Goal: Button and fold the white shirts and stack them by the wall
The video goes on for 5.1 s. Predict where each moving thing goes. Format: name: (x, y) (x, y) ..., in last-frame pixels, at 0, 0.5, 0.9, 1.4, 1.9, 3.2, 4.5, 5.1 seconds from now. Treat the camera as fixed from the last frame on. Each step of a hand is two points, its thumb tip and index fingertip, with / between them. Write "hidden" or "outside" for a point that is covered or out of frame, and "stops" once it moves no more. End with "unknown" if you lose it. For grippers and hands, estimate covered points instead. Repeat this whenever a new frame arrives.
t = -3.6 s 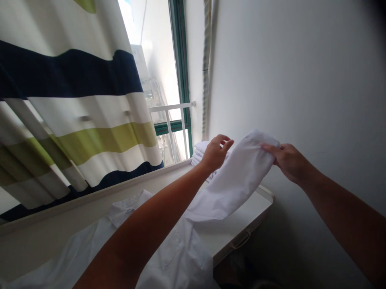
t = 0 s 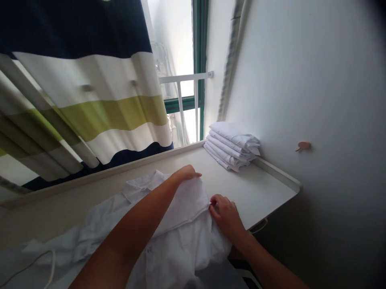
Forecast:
white long-sleeved button-up shirt: (166, 237) (170, 232) (172, 233) (172, 231) (167, 241) (159, 255) (161, 251) (156, 254)
left hand: (202, 176)/(195, 177) (200, 168)/(196, 173) (202, 167)/(199, 169) (206, 184)/(209, 175) (195, 200)/(198, 185) outside (78, 283)/(98, 245) (95, 288)/(99, 287)
right hand: (212, 205)/(211, 205) (218, 195)/(219, 206) (220, 197)/(213, 187) (206, 209)/(212, 189) (203, 211)/(200, 193) (136, 254)/(125, 236) (148, 217)/(150, 220) (197, 175)/(188, 177)

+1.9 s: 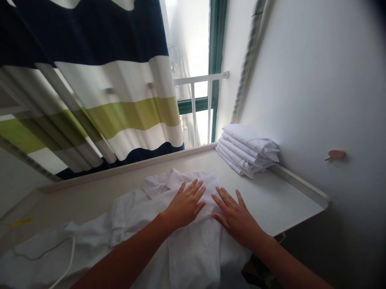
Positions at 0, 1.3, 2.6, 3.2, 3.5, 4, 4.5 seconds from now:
left hand: (205, 203)/(208, 188) (17, 273)/(14, 280) (95, 267)/(113, 235) (109, 275)/(112, 275) (121, 266)/(115, 275) (123, 211)/(122, 211) (129, 214)/(128, 207)
right hand: (212, 215)/(210, 197) (145, 249)/(136, 231) (158, 215)/(160, 218) (208, 178)/(198, 179) (205, 185)/(203, 178) (221, 187)/(219, 179) (218, 187)/(223, 176)

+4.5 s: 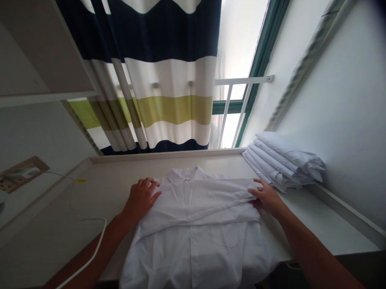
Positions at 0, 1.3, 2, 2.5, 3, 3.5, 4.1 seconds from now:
white long-sleeved button-up shirt: (194, 229) (192, 232) (190, 219) (189, 213) (189, 212) (189, 220) (189, 236)
left hand: (160, 193)/(159, 187) (149, 225)/(144, 223) unknown
right hand: (246, 190)/(251, 181) (234, 201)/(230, 189) unknown

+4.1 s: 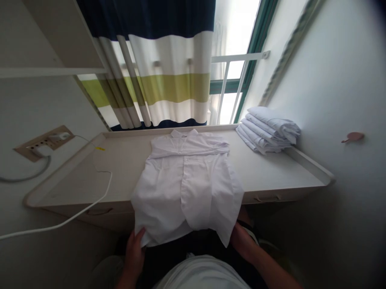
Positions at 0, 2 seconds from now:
left hand: (145, 227)/(145, 223) (194, 239)/(198, 236)
right hand: (230, 218)/(220, 222) (201, 239)/(200, 241)

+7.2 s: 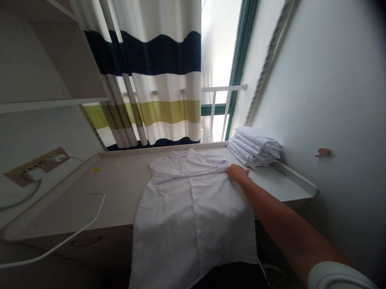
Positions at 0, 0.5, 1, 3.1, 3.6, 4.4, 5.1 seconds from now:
white long-sleeved button-up shirt: (193, 213) (193, 210) (195, 212) (196, 202) (190, 173) (191, 173) (188, 174)
right hand: (228, 169)/(231, 169) (257, 206)/(258, 207) (256, 247)/(251, 246) (297, 185)/(286, 184) (226, 135)/(226, 139) (212, 144)/(215, 148) (203, 161)/(204, 153)

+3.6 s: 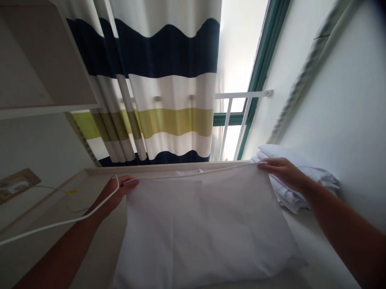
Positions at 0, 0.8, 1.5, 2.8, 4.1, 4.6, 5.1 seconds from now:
white long-sleeved button-up shirt: (202, 229) (201, 208) (197, 213) (197, 228) (203, 234) stops
left hand: (140, 180)/(139, 182) (156, 176)/(152, 180) (169, 205)/(171, 192) (188, 204)/(191, 193) (147, 201)/(138, 204) (147, 208)/(141, 210) (145, 203)/(143, 203)
right hand: (259, 165)/(256, 168) (228, 166)/(232, 171) (217, 193)/(218, 179) (200, 205)/(202, 187) outside/(130, 271) outside/(126, 278) outside

